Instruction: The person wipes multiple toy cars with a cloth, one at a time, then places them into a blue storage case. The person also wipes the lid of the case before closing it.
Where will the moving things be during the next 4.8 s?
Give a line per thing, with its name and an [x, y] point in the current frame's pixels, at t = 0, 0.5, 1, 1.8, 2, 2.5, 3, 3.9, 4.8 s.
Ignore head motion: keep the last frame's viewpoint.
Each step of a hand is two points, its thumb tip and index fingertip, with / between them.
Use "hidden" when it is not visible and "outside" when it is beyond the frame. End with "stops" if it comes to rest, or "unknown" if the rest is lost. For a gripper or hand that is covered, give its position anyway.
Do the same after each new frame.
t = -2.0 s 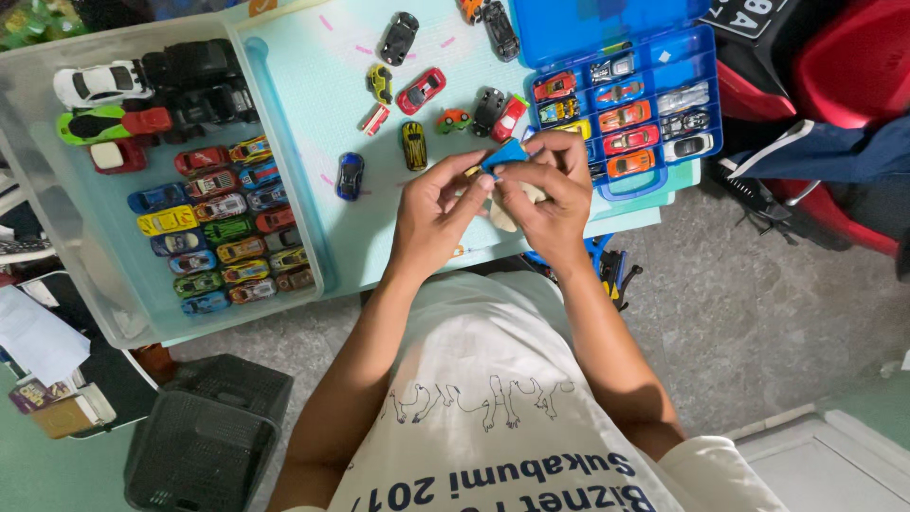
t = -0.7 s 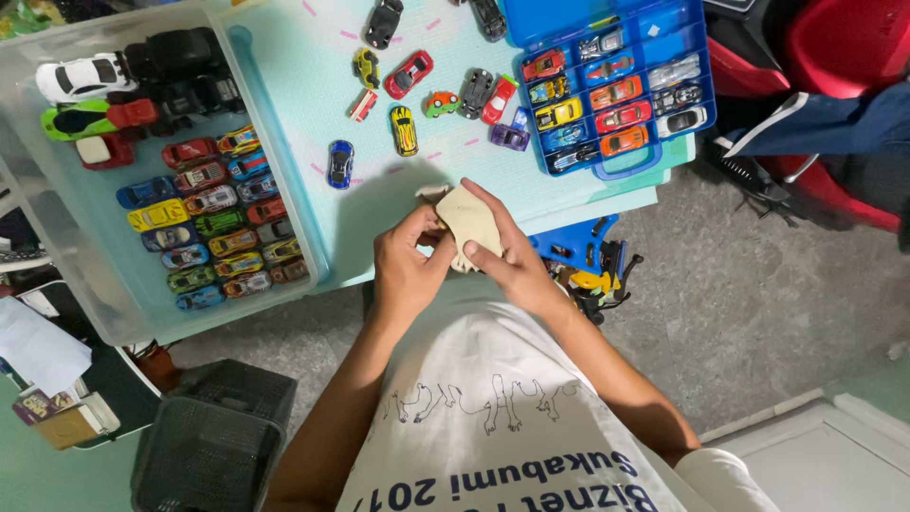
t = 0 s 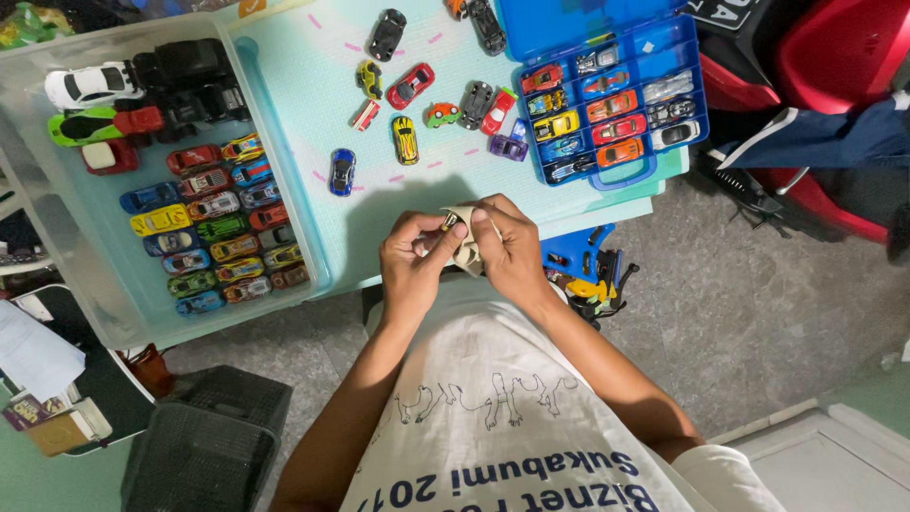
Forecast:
beige cloth: [465, 239] [497, 203] [474, 238] [469, 254] [463, 249] [508, 195] [466, 244] [467, 231] [462, 251]
light blue and gold toy truck: [444, 228] [442, 225] [450, 242] [456, 238] [451, 224] [425, 202] [429, 213] [437, 231] [433, 237]
left hand: [461, 229]/[451, 226] [438, 216]/[440, 200] [465, 257]/[438, 222] [451, 232]/[432, 220] [453, 230]/[433, 210] [428, 200]/[417, 168] [457, 247]/[430, 202] [449, 236]/[435, 214] [442, 244]/[440, 221]
right hand: [479, 215]/[467, 226] [540, 183]/[502, 176] [458, 237]/[471, 232] [468, 240]/[458, 235] [474, 215]/[460, 222] [557, 180]/[526, 159] [457, 232]/[458, 208] [476, 211]/[472, 198] [472, 242]/[474, 222]

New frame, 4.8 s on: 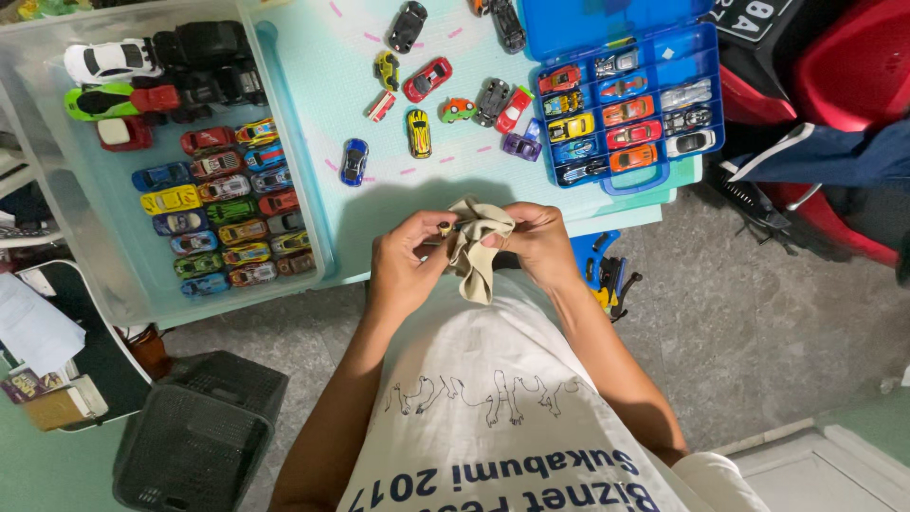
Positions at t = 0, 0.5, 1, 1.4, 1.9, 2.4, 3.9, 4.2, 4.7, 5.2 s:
beige cloth: [476, 245] [491, 224] [473, 250] [482, 244] [444, 195] [443, 166] stops
light blue and gold toy truck: [446, 230] [452, 223] [454, 218] [458, 218] [401, 194] [392, 217] [431, 187] [444, 185] [460, 193] [458, 201]
dark blue plastic toy truck cover: [532, 131] [532, 131] [532, 131] [532, 131] [532, 131] hidden [495, 178] [513, 183] [521, 185] [489, 193]
left hand: [456, 238]/[455, 215] [461, 230]/[451, 211] [457, 223]/[437, 200] [465, 227]/[461, 202] [394, 189]/[389, 172] [380, 199]/[382, 178] [405, 185]/[447, 152] [416, 190]/[458, 148] [442, 205]/[465, 148] [468, 225]/[468, 179]
right hand: [485, 237]/[487, 218] [501, 200]/[494, 190] [478, 224]/[465, 204] [481, 217]/[476, 205] [455, 163]/[469, 137] [548, 132]/[538, 119] [495, 178]/[497, 152] [511, 190]/[520, 163] [520, 190]/[531, 180] [493, 209]/[501, 188]

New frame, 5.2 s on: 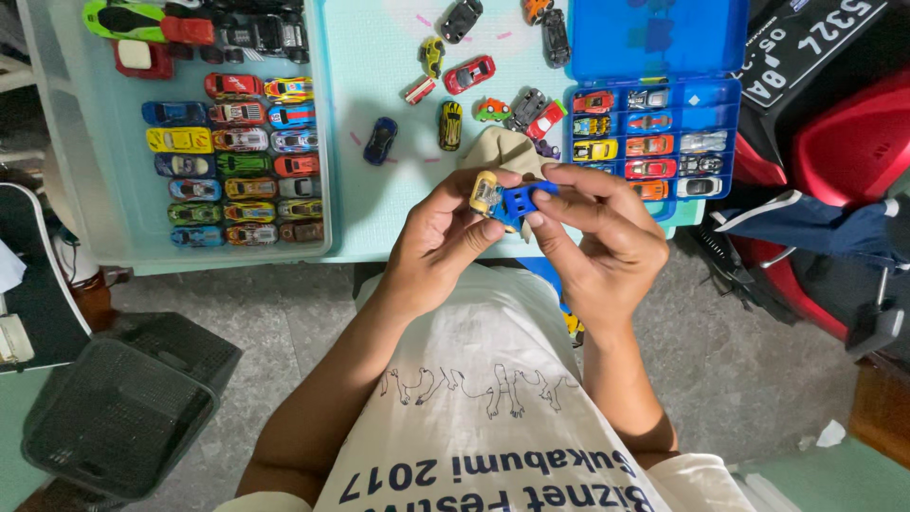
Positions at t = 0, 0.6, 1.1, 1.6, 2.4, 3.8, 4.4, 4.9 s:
light blue and gold toy truck: [495, 201] [500, 202] [495, 197] [519, 217] [619, 232] [731, 95] [724, 96] [708, 83]
dark blue plastic toy truck cover: [526, 198] [515, 207] [517, 200] [541, 216] [625, 241] [743, 93] [739, 94] [716, 82]
left hand: [501, 226]/[508, 180] [511, 234]/[511, 183] [518, 224]/[518, 177] [537, 235]/[536, 197] [609, 242]/[610, 227] [698, 105]/[721, 85] [691, 118]/[712, 93] [553, 145]/[553, 127]
right hand: [529, 214]/[544, 195] [524, 235]/[535, 208] [521, 232]/[532, 202] [550, 218]/[555, 185] [631, 252]/[637, 235] [741, 98]/[747, 96] [733, 101]/[757, 93] [549, 62]/[556, 25]

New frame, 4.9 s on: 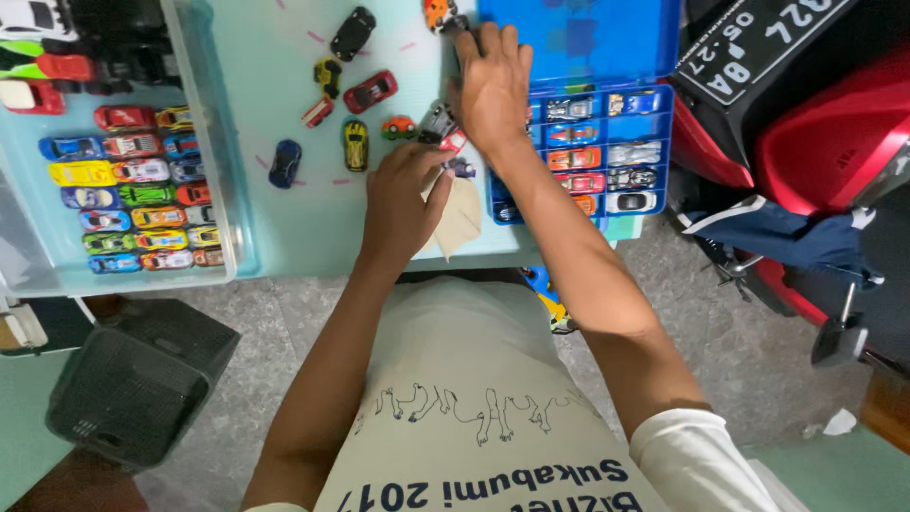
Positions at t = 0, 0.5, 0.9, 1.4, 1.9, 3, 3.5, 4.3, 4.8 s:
blue and green toy car: [459, 43] [427, 100] [385, 151] [379, 220] [346, 214] [318, 221] stops
dark blue toy sports car: [284, 162] [284, 162] [284, 162] [284, 162] [284, 162] [284, 162] [301, 163] [304, 174] [310, 174]
toy van with striped flag roof and black underside: [353, 33] [353, 33] [353, 33] [353, 33] [353, 33] [353, 33] [441, 52] [427, 64] [418, 72]
left hand: [449, 175]/[447, 155] [365, 137]/[365, 105] [350, 151]/[367, 123] [366, 227]/[371, 210] [343, 223]/[336, 211] [329, 229]/[311, 204] [310, 181]/[277, 142] [316, 179]/[301, 155] [338, 198]/[314, 160]
right hand: [457, 73]/[456, 33] [449, 113]/[437, 90] [412, 166]/[402, 146] [409, 225]/[410, 203] [432, 201]/[435, 181] [399, 57]/[386, 33] [434, 71]/[435, 42] [390, 123]/[371, 84] [392, 166]/[394, 152]

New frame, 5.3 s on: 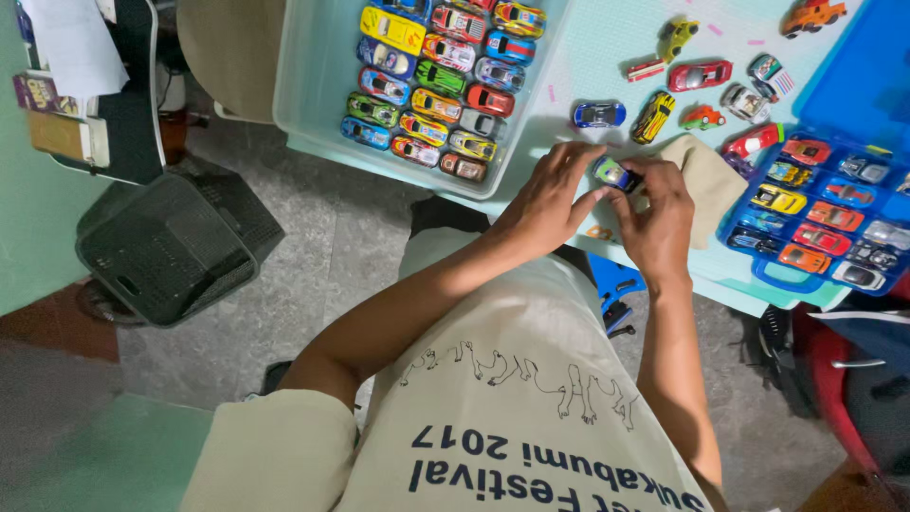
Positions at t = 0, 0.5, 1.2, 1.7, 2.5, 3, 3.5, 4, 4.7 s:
beige cloth: [707, 182] [707, 182] [707, 182] [707, 182] [707, 182] [707, 182] [707, 182] [686, 183] [689, 187]
blue and green toy car: [617, 175] [606, 191] [612, 190] [619, 186] [625, 184] [643, 184] [637, 190] [627, 173] hidden
left hand: [597, 196]/[599, 151] [595, 189]/[596, 179] [600, 196]/[600, 174] [605, 188]/[599, 166] [599, 178]/[617, 169] [607, 178]/[622, 171] [630, 204]/[637, 174] [616, 181]/[624, 129] [646, 236]/[660, 237]
right hand: [609, 191]/[628, 166] [604, 212]/[619, 184] [639, 201]/[638, 181] [652, 198]/[653, 184] [669, 193]/[639, 181] [667, 202]/[648, 179] [662, 206]/[645, 192] [656, 210]/[691, 171] [671, 213]/[673, 187]

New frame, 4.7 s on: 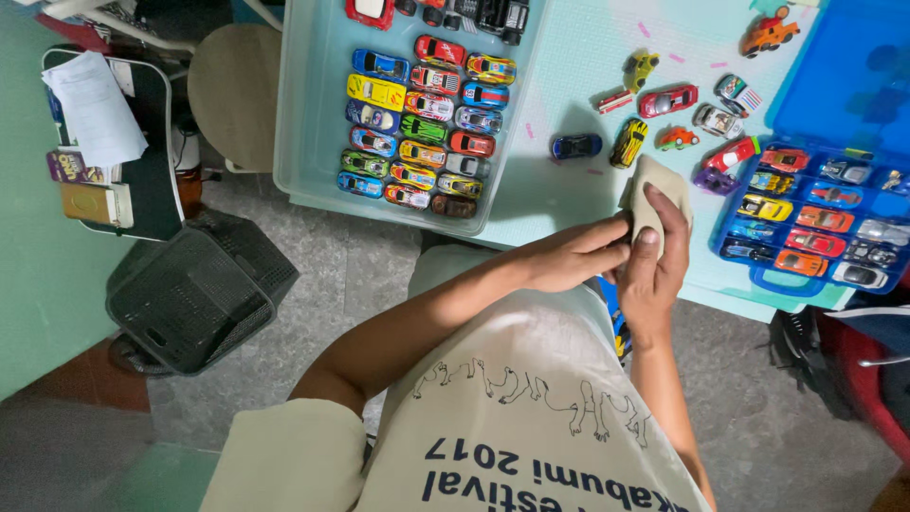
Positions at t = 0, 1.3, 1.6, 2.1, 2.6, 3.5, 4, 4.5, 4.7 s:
beige cloth: [658, 202] [649, 247] [633, 243] [640, 242] [633, 214] [644, 247] [600, 262] [615, 253] [619, 267]
blue and green toy car: hidden [666, 248] [654, 235] [660, 244] [631, 238] [621, 235] [603, 252] [616, 236] [607, 249]
left hand: [631, 248]/[646, 247] [653, 258]/[652, 220] [644, 258]/[645, 219] [649, 269]/[620, 219] [612, 248]/[602, 212] [612, 250]/[620, 215] [603, 265]/[624, 234] [607, 253]/[630, 219] [607, 262]/[607, 234]
right hand: [647, 227]/[647, 201] [717, 232]/[661, 244] [697, 220]/[644, 230] [708, 225]/[663, 236] [682, 238]/[658, 214] [693, 239]/[656, 220] [641, 227]/[610, 227] [633, 240]/[620, 218] [619, 250]/[618, 233]

